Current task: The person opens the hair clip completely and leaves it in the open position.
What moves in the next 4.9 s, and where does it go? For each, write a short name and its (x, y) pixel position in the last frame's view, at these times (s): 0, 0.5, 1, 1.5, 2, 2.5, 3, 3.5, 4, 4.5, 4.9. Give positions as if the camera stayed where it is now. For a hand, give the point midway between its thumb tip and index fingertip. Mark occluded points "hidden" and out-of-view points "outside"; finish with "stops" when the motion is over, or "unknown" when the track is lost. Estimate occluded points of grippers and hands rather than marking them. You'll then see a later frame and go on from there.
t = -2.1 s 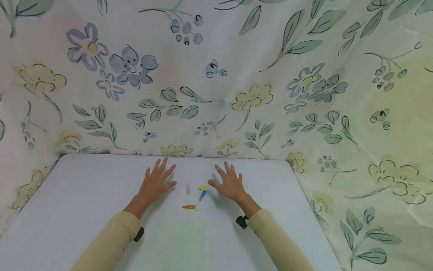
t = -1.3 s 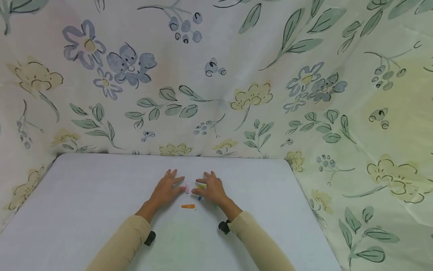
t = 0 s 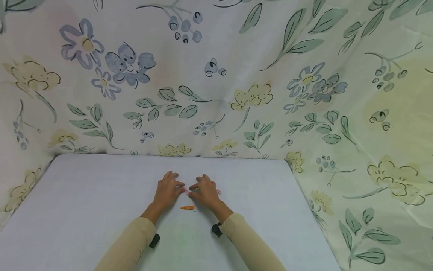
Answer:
right hand: (188, 192) (189, 193) (190, 191) (193, 187) (192, 184) (193, 183) (193, 183) (193, 183) (192, 187) (191, 191) (199, 187)

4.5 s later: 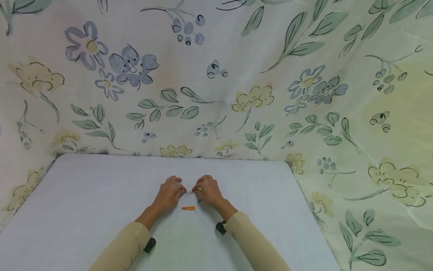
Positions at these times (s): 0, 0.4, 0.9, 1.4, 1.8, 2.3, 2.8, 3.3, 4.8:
yellow hair clip: (201, 189) (201, 189) (201, 189) (202, 188) (202, 189) (203, 188) (202, 188) (201, 185) (201, 180)
left hand: (183, 193) (185, 192) (192, 192) (194, 192) (194, 190) (196, 191) (197, 189) (195, 186) (195, 181)
right hand: (192, 192) (200, 188) (208, 186) (207, 188) (207, 188) (207, 188) (206, 188) (205, 186) (206, 181)

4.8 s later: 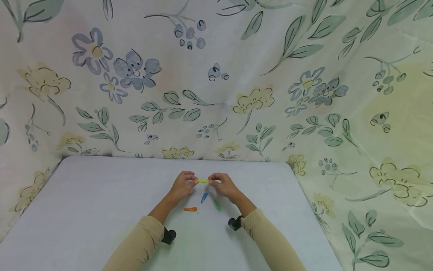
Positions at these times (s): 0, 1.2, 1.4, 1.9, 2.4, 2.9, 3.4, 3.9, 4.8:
yellow hair clip: (203, 181) (202, 190) stops
blue hair clip: (204, 197) (204, 197) (204, 197) (204, 197) (205, 197) (205, 197) (204, 196) (203, 191) (201, 188)
left hand: (197, 182) (197, 191) (196, 191) (199, 195) (202, 201) (201, 201) (200, 201) (197, 193) (195, 188)
right hand: (208, 182) (208, 190) (208, 190) (208, 193) (206, 195) (206, 195) (206, 195) (206, 191) (206, 188)

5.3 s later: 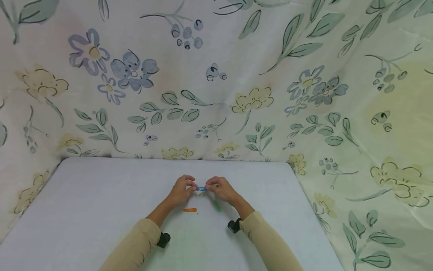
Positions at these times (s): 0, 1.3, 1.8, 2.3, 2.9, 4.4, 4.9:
blue hair clip: (201, 189) (205, 198) stops
left hand: (195, 190) (200, 200) (206, 195) (210, 193) (213, 194) (209, 190) (208, 186)
right hand: (205, 188) (210, 195) (219, 195) (220, 195) (220, 195) (218, 191) (218, 188)

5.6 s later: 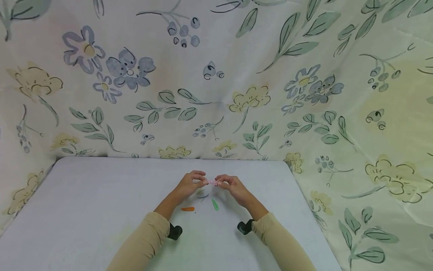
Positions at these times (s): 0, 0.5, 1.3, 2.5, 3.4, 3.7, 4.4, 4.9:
green hair clip: (215, 204) (215, 204) (215, 204) (215, 204) (216, 201) (217, 197) (218, 190) (217, 189)
left hand: (207, 183) (206, 184) (207, 186) (212, 202) (210, 202) (211, 198) (212, 190) (211, 190)
right hand: (216, 185) (215, 184) (217, 188) (217, 204) (218, 205) (220, 199) (222, 193) (220, 191)

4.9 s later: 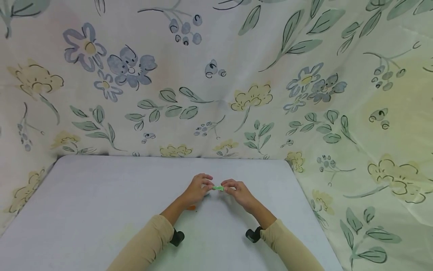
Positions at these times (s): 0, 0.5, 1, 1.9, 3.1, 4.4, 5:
green hair clip: (219, 188) (218, 188) (218, 191) (216, 197) hidden hidden hidden
orange hair clip: (191, 208) (191, 208) hidden hidden (189, 208) (189, 203) (193, 192)
left hand: (212, 189) (212, 189) (213, 193) (211, 197) (183, 209) (183, 204) (186, 194)
right hand: (221, 190) (221, 190) (223, 192) (220, 198) (196, 206) (194, 203) (196, 194)

